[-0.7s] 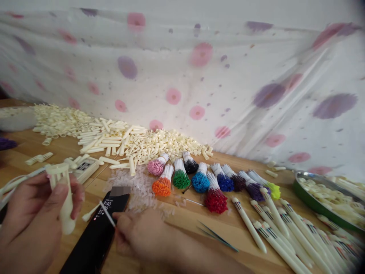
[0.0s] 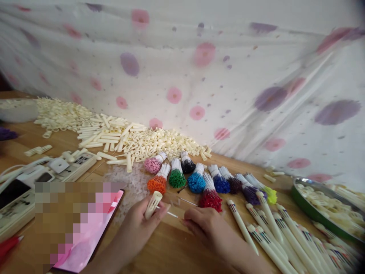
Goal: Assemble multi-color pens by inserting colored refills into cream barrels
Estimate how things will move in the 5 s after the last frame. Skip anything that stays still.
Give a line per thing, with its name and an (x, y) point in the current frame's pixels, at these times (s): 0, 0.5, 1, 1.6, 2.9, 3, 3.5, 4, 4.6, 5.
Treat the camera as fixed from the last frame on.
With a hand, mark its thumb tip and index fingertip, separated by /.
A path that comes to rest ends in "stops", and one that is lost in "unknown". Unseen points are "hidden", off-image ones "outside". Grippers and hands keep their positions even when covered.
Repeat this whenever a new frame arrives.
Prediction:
cream slotted pen barrel: (152, 206) (145, 226) (151, 225) (152, 223) (170, 227) stops
orange-tipped refill: (174, 216) (168, 214) (175, 211) (178, 211) (193, 217) (192, 217) (191, 220) (194, 219) (194, 220) (193, 224)
left hand: (167, 206)/(162, 211) (161, 203)/(155, 222) (169, 206)/(160, 219) (167, 209)/(159, 225) (172, 231)/(180, 223) (172, 231)/(179, 222) (175, 235)/(181, 227) (175, 234)/(181, 227) (174, 236)/(179, 227) (175, 234)/(179, 225)
right hand: (186, 219)/(189, 232) (184, 222)/(179, 226) (194, 208)/(189, 209) (193, 204)/(194, 212) (202, 208)/(207, 219) (204, 208)/(207, 218) (198, 210)/(203, 222) (206, 209)/(210, 220) (202, 211)/(209, 224) (202, 216)/(205, 225)

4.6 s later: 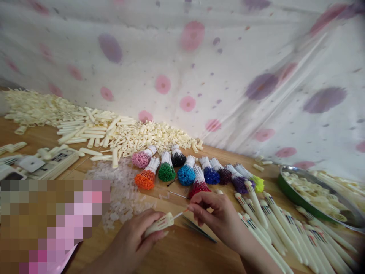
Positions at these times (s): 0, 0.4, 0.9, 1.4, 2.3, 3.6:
cream slotted pen barrel: (159, 225) (157, 224) (159, 226) (158, 228) (161, 236) (162, 233)
orange-tipped refill: (179, 215) (177, 218) hidden hidden (164, 244) (166, 240)
teal metal tweezers: (199, 230) (199, 230) hidden hidden (188, 219) (189, 246)
left hand: (160, 231)/(166, 221) (161, 229)/(165, 219) (164, 232)/(169, 221) (163, 234)/(167, 222) (161, 240)/(170, 231) (159, 231)/(168, 224)
right hand: (188, 205)/(194, 217) (187, 210)/(190, 218) (180, 213)/(185, 222) (181, 214)/(178, 222) (197, 223)/(195, 222) (195, 246)/(187, 246)

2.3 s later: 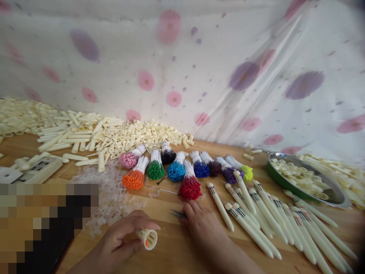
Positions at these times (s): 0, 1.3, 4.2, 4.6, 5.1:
cream slotted pen barrel: (145, 237) (149, 232) (140, 199) (141, 195) (135, 193)
teal metal tweezers: (179, 215) (172, 243) (182, 211) stops
left hand: (145, 241)/(155, 230) (146, 231)/(155, 223) (145, 181)/(149, 184) (146, 175)/(149, 180) (143, 176)/(144, 183)
right hand: (188, 218)/(186, 218) (178, 242)/(171, 244) (156, 171)/(156, 166) (168, 187)/(170, 197) (175, 182)/(179, 196)

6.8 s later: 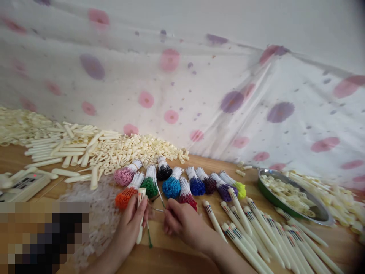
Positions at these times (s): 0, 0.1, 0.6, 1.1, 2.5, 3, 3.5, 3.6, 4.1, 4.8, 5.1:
cream slotted pen barrel: (140, 215) (137, 217) (133, 226) (149, 224) (160, 237) (158, 238) (152, 233) (150, 231) (146, 223) stops
green-tipped refill: (160, 196) (162, 200) (155, 217) (181, 211) (180, 230) (174, 232) (162, 233) (160, 231) (156, 220) (158, 224) (159, 225)
teal metal tweezers: (181, 233) (181, 233) (181, 233) (181, 233) (181, 233) hidden hidden hidden (176, 218) (181, 230) (181, 230)
left hand: (150, 198)/(148, 205) (150, 200)/(149, 202) (150, 211)/(148, 215) (151, 229)/(153, 226) (161, 244)/(168, 232) (160, 243)/(166, 233) (152, 238)/(157, 226) (151, 237)/(156, 225) (146, 227)/(151, 217) stops
right hand: (165, 214)/(167, 223) (169, 223)/(171, 232) (168, 224)/(169, 234) (201, 204)/(202, 213) (182, 222)/(188, 235) (181, 218)/(179, 233) (174, 233)/(175, 227) (174, 230)/(173, 227) (184, 224)/(179, 219) (177, 231)/(175, 232) (178, 230)/(176, 234)

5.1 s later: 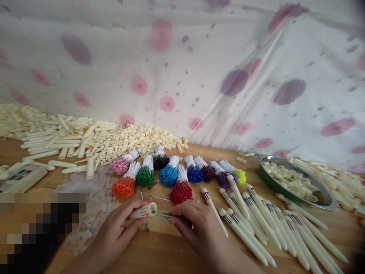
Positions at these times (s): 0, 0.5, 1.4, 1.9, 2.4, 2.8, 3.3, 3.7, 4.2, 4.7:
cream slotted pen barrel: (143, 212) (149, 215) (151, 222) (129, 198) (129, 196) (132, 199) (143, 220) (150, 219) stops
black-tipped refill: (152, 186) (152, 186) (152, 186) (152, 186) (152, 186) (161, 188) (179, 193) (174, 196) (169, 201) (168, 202)
teal metal tweezers: (174, 217) (172, 218) (171, 224) (166, 216) (177, 225) stops
left hand: (141, 215)/(147, 207) (145, 221)/(155, 208) (147, 229)/(159, 213) (135, 199)/(133, 193) (136, 198)/(133, 191) (135, 200)/(135, 194) (151, 214)/(155, 214) (154, 222)/(159, 224) (156, 223)/(162, 222) (155, 224)/(162, 218)
right hand: (171, 217)/(169, 221) (178, 218)/(174, 223) (176, 226)/(172, 225) (171, 218)/(172, 220) (160, 189)/(162, 191) (153, 191)/(155, 194) (192, 183)/(193, 171) (186, 187)/(188, 179) (175, 197)/(176, 188) (173, 202)/(175, 193)

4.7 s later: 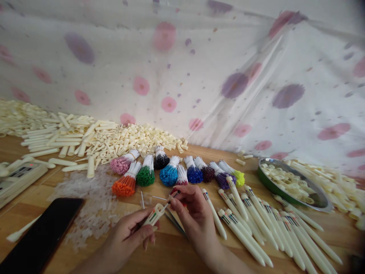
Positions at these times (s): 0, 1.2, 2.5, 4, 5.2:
cream slotted pen barrel: (152, 218) (151, 216) (138, 214) (146, 219) (148, 219)
black-tipped refill: (169, 201) hidden (147, 215) (155, 224) hidden
teal metal tweezers: (176, 223) (176, 223) (177, 196) (172, 223) (177, 217)
left hand: (156, 222)/(163, 217) (155, 222)/(161, 214) (136, 213)/(145, 205) (143, 222)/(150, 203) (145, 222)/(148, 216)
right hand: (173, 201)/(176, 192) (169, 208)/(163, 207) (186, 199)/(181, 198) (182, 229)/(181, 234) (188, 217)/(181, 215)

